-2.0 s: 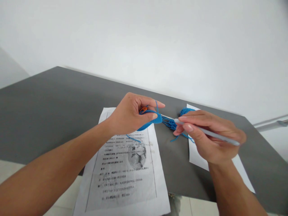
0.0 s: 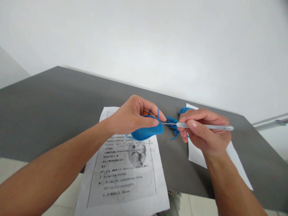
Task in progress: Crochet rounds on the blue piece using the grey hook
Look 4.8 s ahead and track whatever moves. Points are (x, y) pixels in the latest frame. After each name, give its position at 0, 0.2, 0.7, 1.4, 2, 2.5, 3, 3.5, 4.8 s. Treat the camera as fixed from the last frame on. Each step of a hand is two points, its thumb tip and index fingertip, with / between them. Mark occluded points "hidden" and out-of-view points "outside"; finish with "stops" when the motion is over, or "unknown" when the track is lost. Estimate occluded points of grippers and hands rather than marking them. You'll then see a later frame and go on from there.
blue crochet piece: (147, 130) (146, 129) (146, 129) (147, 126) (156, 118) (156, 118) (156, 116) (150, 123) (144, 125)
grey crochet hook: (197, 126) (197, 127) (197, 128) (186, 118) (185, 115) (184, 125) (180, 127) (192, 126) (196, 127)
left hand: (159, 126)/(166, 122) (159, 125)/(165, 122) (157, 125)/(165, 123) (160, 123)/(167, 115) (165, 114)/(167, 94) (165, 106)/(167, 98) (175, 100)/(172, 85) (166, 111)/(168, 99) (159, 121)/(162, 115)
right hand: (188, 122)/(183, 121) (186, 123)/(181, 122) (182, 125)/(179, 124) (183, 112)/(179, 116) (184, 108)/(177, 107) (171, 117)/(170, 109) (164, 124)/(171, 107) (181, 125)/(181, 114) (179, 128)/(179, 120)

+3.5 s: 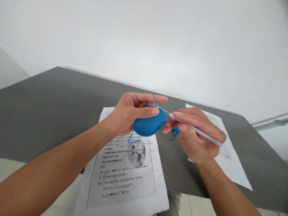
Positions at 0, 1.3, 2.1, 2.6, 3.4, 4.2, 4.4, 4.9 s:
blue crochet piece: (149, 123) (142, 125) (142, 128) (144, 128) (155, 123) stops
grey crochet hook: (189, 126) (193, 128) (196, 129) (190, 118) (185, 112) (186, 116) (189, 118) (196, 120)
left hand: (164, 111)/(166, 99) (157, 121)/(160, 115) (156, 126)/(158, 121) (160, 123)/(160, 120) (170, 119)/(164, 117) (168, 121)/(168, 98) (169, 119)/(168, 100) (168, 120)/(168, 101)
right hand: (179, 125)/(178, 114) (178, 128)/(177, 121) (180, 131)/(178, 123) (191, 113)/(183, 116) (188, 108)/(181, 107) (185, 116)/(180, 110) (189, 117)/(183, 112) (191, 119)/(187, 114)

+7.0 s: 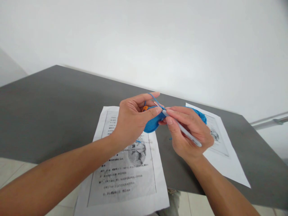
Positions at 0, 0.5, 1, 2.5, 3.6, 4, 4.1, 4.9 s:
grey crochet hook: (179, 125) (174, 135) (178, 132) (180, 115) (186, 125) (186, 124) (185, 124) (174, 131)
left hand: (167, 111)/(162, 96) (169, 112)/(164, 96) (167, 112)/(163, 95) (158, 111)/(161, 104) (166, 116)/(165, 100) (167, 112)/(164, 99) (167, 113)/(163, 98) (166, 109)/(162, 93)
right hand: (166, 119)/(165, 111) (164, 127)/(163, 118) (164, 128)/(164, 124) (179, 109)/(174, 110) (170, 119)/(169, 113) (174, 115)/(170, 114) (175, 115)/(170, 114) (161, 124)/(162, 115)

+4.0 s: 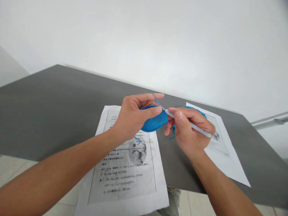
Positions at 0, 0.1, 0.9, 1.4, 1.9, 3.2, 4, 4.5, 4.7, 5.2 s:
blue crochet piece: (154, 120) (154, 120) (152, 117) (150, 120) (150, 119) (143, 121) (141, 122) (141, 123) (141, 123) (144, 123)
grey crochet hook: (186, 121) (185, 121) (175, 128) (173, 131) (189, 124) (190, 127) (190, 123) (189, 124) (189, 125) (185, 118)
left hand: (168, 110)/(165, 97) (168, 110)/(164, 96) (166, 106)/(163, 91) (169, 106)/(167, 90) (166, 108)/(164, 92) (157, 116)/(161, 103) (157, 118)/(160, 108) (158, 118)/(161, 108) (157, 118)/(161, 108) (163, 115)/(164, 105)
right hand: (175, 113)/(170, 111) (176, 112)/(170, 111) (162, 121)/(162, 112) (162, 127)/(165, 117) (172, 122)/(178, 112) (173, 127)/(176, 120) (182, 123)/(182, 117) (177, 125)/(179, 119) (177, 125)/(178, 119) (183, 115)/(180, 114)

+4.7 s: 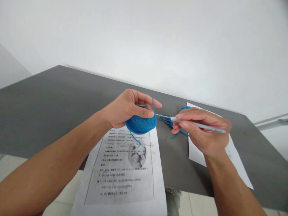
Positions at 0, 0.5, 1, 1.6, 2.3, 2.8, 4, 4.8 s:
blue crochet piece: (141, 122) (144, 121) (151, 123) (154, 122) (154, 121) (154, 121) (152, 112) (156, 121)
grey crochet hook: (190, 123) (186, 116) (181, 113) (183, 111) (184, 114) (189, 116) (190, 124) (187, 116)
left hand: (158, 117)/(161, 107) (163, 113)/(164, 103) (169, 118)/(168, 102) (174, 118)/(169, 114) (166, 114)/(165, 91) (164, 114)/(165, 90) (161, 107)/(165, 86) (169, 112)/(167, 93)
right hand: (178, 124)/(179, 117) (184, 113)/(181, 112) (179, 110)/(176, 109) (181, 109)/(177, 107) (181, 110)/(178, 105) (184, 113)/(181, 108) (174, 121)/(177, 110) (182, 111)/(180, 106)

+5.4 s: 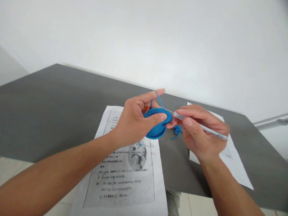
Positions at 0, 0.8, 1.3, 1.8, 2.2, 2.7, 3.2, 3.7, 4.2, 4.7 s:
blue crochet piece: (157, 124) (154, 121) (151, 111) (152, 108) (155, 113) (156, 122) (155, 122) (153, 122) stops
grey crochet hook: (193, 122) (196, 127) (193, 128) (186, 130) (185, 128) (185, 129) (188, 128) (180, 136) (174, 135) (182, 132)
left hand: (172, 119)/(166, 91) (165, 114)/(163, 89) (158, 109)/(168, 89) (155, 105)/(166, 89) (161, 109)/(168, 88) (170, 116)/(169, 91) (172, 112)/(168, 92) (175, 110)/(170, 91) (175, 108)/(169, 88) (173, 112)/(167, 87)
right hand: (182, 119)/(181, 113) (178, 123)/(178, 116) (176, 122)/(176, 115) (169, 122)/(168, 115) (168, 120)/(168, 112) (166, 125)/(171, 116) (171, 122)/(173, 114) (167, 130)/(168, 122) (165, 129)/(162, 121) (167, 128)/(168, 119)

